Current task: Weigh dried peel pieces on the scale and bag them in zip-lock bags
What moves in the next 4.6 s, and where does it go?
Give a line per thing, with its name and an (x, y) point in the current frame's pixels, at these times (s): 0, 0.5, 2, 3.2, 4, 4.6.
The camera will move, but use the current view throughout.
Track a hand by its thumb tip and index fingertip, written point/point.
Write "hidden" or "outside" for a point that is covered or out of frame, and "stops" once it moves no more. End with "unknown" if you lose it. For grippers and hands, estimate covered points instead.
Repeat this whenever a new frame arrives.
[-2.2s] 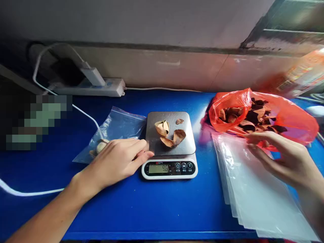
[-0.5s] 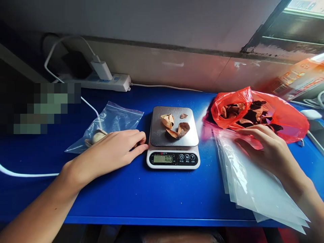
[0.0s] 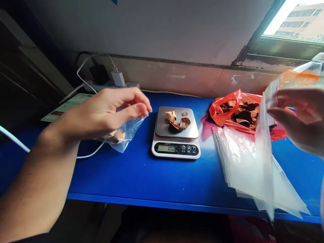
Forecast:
clear zip-lock bag: (210, 154) (103, 124) (130, 137) (126, 118) (121, 122) (121, 122)
left hand: (146, 109)/(147, 112) (167, 93)/(170, 95) (146, 92)/(142, 104) (153, 115)/(151, 78) (151, 120)/(151, 86) (150, 120)/(151, 85)

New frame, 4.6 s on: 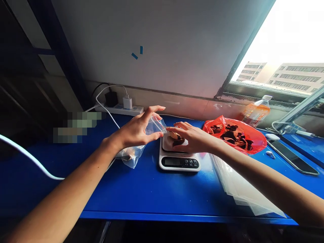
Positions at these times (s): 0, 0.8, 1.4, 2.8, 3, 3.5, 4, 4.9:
clear zip-lock bag: (146, 135) (148, 137) (145, 139) (169, 133) (168, 142) (166, 138) (159, 126) (168, 116)
bunch of dried peel pieces: (176, 138) (185, 121) (173, 118) (173, 146) (171, 151) (171, 147) (162, 140) (174, 129)
left hand: (161, 135)/(164, 110) (166, 135)/(162, 104) (165, 130)/(156, 101) (158, 110)/(155, 114) (159, 110)/(156, 113) (158, 111)/(157, 113) (149, 101)/(146, 105) (144, 104)/(141, 103)
right hand: (174, 149)/(166, 131) (176, 129)/(172, 118) (166, 130)/(165, 112) (181, 113)/(179, 103) (165, 116)/(152, 101) (159, 113)/(151, 102) (172, 109)/(170, 97) (193, 119)/(193, 123)

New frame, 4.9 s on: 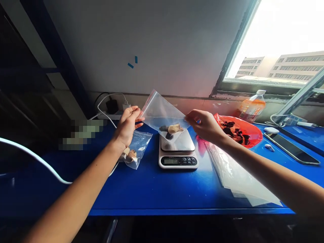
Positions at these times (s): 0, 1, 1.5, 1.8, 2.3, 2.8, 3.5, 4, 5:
clear zip-lock bag: (164, 118) (184, 107) (183, 107) (175, 107) (179, 107) (178, 103) (185, 113) (180, 109) (179, 109)
bunch of dried peel pieces: (171, 130) (174, 125) (176, 124) (172, 123) (171, 125) (169, 125) (176, 133) (172, 129) (176, 129)
left hand: (142, 109)/(139, 109) (175, 136)/(166, 116) (177, 134)/(167, 117) (179, 139)/(164, 118) (177, 138)/(167, 123) (179, 137)/(174, 128) (177, 137)/(169, 124) (173, 132)/(170, 122) (166, 124)/(165, 125)
right hand: (187, 120)/(188, 124) (177, 136)/(186, 121) (181, 140)/(189, 123) (176, 135)/(185, 124) (183, 120)/(190, 119) (175, 115)/(179, 109) (189, 108)/(197, 105) (200, 94)/(203, 99) (185, 110)/(191, 107)

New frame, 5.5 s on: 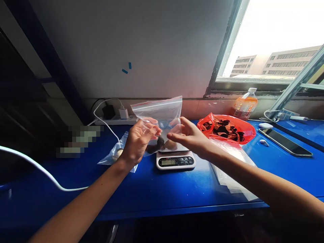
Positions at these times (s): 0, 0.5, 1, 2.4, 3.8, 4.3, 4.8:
clear zip-lock bag: (160, 124) (166, 121) (167, 128) (133, 147) stops
left hand: (161, 126)/(157, 123) (166, 129)/(161, 121) (165, 128)/(162, 130) (146, 140)/(140, 133) (146, 141)/(139, 133) (148, 145)/(141, 134) (149, 146)/(140, 134)
right hand: (166, 135)/(171, 127) (166, 134)/(173, 124) (183, 105)/(190, 112) (224, 129)/(224, 132) (184, 137)/(177, 136) (224, 114)/(220, 113) (215, 123)/(211, 123)

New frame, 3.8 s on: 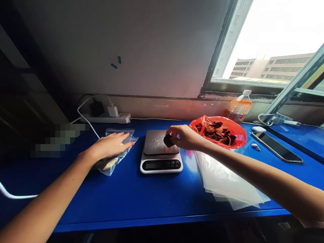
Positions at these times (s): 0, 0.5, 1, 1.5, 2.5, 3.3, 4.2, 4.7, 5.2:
large pale peel piece: hidden hidden hidden hidden (178, 146) (156, 146) (156, 143) stops
left hand: (133, 143)/(128, 133) (135, 147)/(130, 134) (136, 147)/(129, 135) (135, 147)/(129, 134) (135, 148)/(131, 135) stops
right hand: (172, 139)/(166, 138) (214, 117)/(211, 116) (207, 125)/(204, 125) (208, 128)/(205, 128) (188, 143)/(180, 144) (164, 154)/(155, 146) (219, 124)/(213, 126) (213, 124)/(214, 128) (209, 131)/(209, 132)

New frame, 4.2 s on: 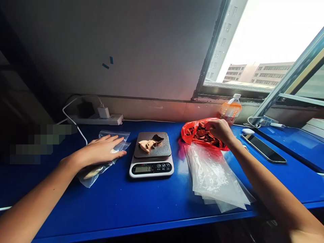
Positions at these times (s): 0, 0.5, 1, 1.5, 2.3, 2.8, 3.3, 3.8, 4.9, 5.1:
small brown peel piece: hidden hidden hidden hidden (213, 123) (179, 144) (163, 149) stops
right hand: (211, 127)/(205, 129) (205, 126)/(206, 131) (201, 134)/(201, 135) (203, 132)/(204, 136) (214, 122)/(209, 121) (175, 142)/(174, 148) (164, 151)/(162, 149) (218, 120)/(217, 121) unknown

